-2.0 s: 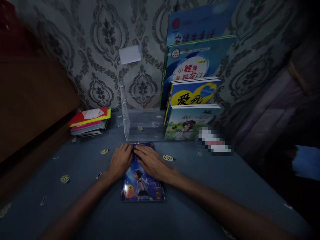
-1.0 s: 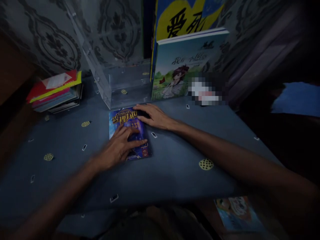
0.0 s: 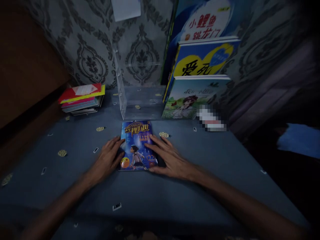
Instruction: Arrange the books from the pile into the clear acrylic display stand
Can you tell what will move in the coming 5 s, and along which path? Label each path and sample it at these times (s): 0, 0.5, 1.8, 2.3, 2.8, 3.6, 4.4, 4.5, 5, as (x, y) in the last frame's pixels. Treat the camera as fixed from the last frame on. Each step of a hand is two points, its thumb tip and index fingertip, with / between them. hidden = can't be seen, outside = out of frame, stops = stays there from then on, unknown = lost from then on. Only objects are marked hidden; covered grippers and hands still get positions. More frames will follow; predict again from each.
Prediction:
dark blue book with gold title: (138, 145) (138, 145) (140, 142) (146, 138) (159, 138) (208, 85) (193, 95) stops
left hand: (123, 151)/(125, 140) (124, 141)/(125, 131) (127, 132)/(128, 127) (125, 125)/(124, 123) (141, 139)/(142, 136) (177, 94)/(179, 87) (173, 99)/(168, 99) stops
right hand: (148, 171)/(143, 143) (148, 171)/(146, 141) (157, 149)/(152, 134) (166, 136)/(160, 135) (178, 139)/(177, 137) (216, 94)/(214, 90) (211, 100)/(207, 94) (210, 101)/(207, 95) (207, 102)/(207, 90)

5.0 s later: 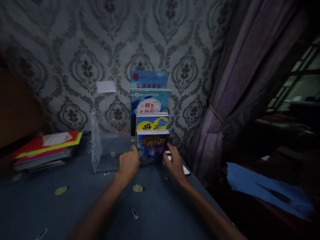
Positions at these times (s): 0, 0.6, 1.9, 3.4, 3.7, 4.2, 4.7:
red picture puzzle book: (50, 141) (50, 141) (50, 141) (50, 141) (50, 141) (49, 140) (43, 145)
left hand: (139, 151)/(135, 151) (138, 150)/(136, 152) (122, 153)/(126, 152) (98, 163)/(105, 162) (67, 159)/(73, 158) (63, 140)/(60, 139) (54, 152)/(54, 145)
right hand: (164, 152)/(163, 142) (164, 152)/(161, 144) (162, 157)/(162, 148) (134, 177)/(139, 184) (98, 192)/(105, 198) (93, 194)/(102, 199) (92, 193)/(101, 199)

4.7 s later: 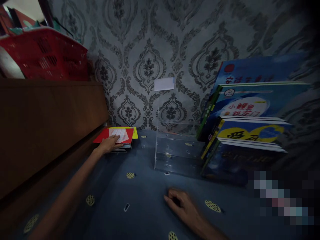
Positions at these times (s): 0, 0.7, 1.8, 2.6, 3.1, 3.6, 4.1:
red picture puzzle book: (114, 136) (115, 146) (141, 209) (138, 206) (138, 204) (138, 204) (139, 206)
left hand: (123, 144)/(120, 137) (116, 159)/(118, 154) (127, 194)/(132, 188) (120, 184)/(125, 178) (147, 195)/(156, 190) outside (135, 216)/(148, 212)
right hand: (165, 195)/(175, 206) (163, 195)/(174, 206) (149, 209)/(142, 194) (152, 202)/(148, 184) (167, 197)/(159, 185) (164, 204)/(160, 186) (164, 208)/(160, 185)

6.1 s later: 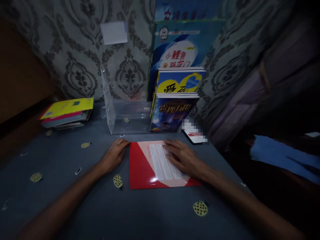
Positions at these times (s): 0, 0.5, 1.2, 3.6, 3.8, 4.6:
red picture puzzle book: (162, 163) (157, 163) (157, 163) (148, 166) (148, 167) (146, 179)
right hand: (166, 155)/(160, 147) (131, 166)/(124, 163) (161, 168)/(154, 160) (158, 155)/(159, 153) (159, 155)/(160, 153) (156, 154)/(153, 145)

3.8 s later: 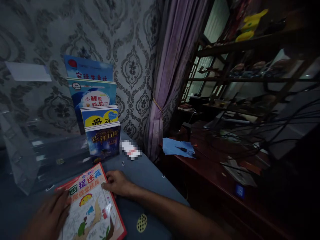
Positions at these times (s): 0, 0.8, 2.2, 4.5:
red picture puzzle book: (90, 209) (78, 229) (82, 220) (59, 198)
left hand: (66, 202)/(73, 192) (102, 189)/(100, 191) (81, 193)/(80, 192) unknown
right hand: (101, 186)/(103, 183) (90, 188)/(92, 178) (95, 187)/(96, 180) (87, 173)/(82, 174)

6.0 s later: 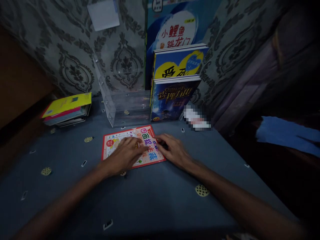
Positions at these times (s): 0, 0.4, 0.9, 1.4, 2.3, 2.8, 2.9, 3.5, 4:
red picture puzzle book: (133, 147) (132, 158) (141, 158) (141, 157) (142, 159) (142, 157) (140, 152) (126, 140) (120, 139)
left hand: (140, 153)/(149, 148) (120, 151)/(121, 143) (126, 158)/(123, 152) (148, 185)/(145, 171) (135, 163)/(136, 153) (124, 139)/(124, 133) (125, 139)/(127, 136) (90, 125)/(104, 112) (93, 134)/(106, 126)
right hand: (157, 144)/(152, 140) (156, 148)/(154, 146) (161, 164)/(154, 160) (168, 175)/(166, 183) (163, 169)/(155, 161) (151, 144)/(145, 136) (151, 144)/(146, 135) (152, 127)/(146, 128) (141, 127)/(138, 128)

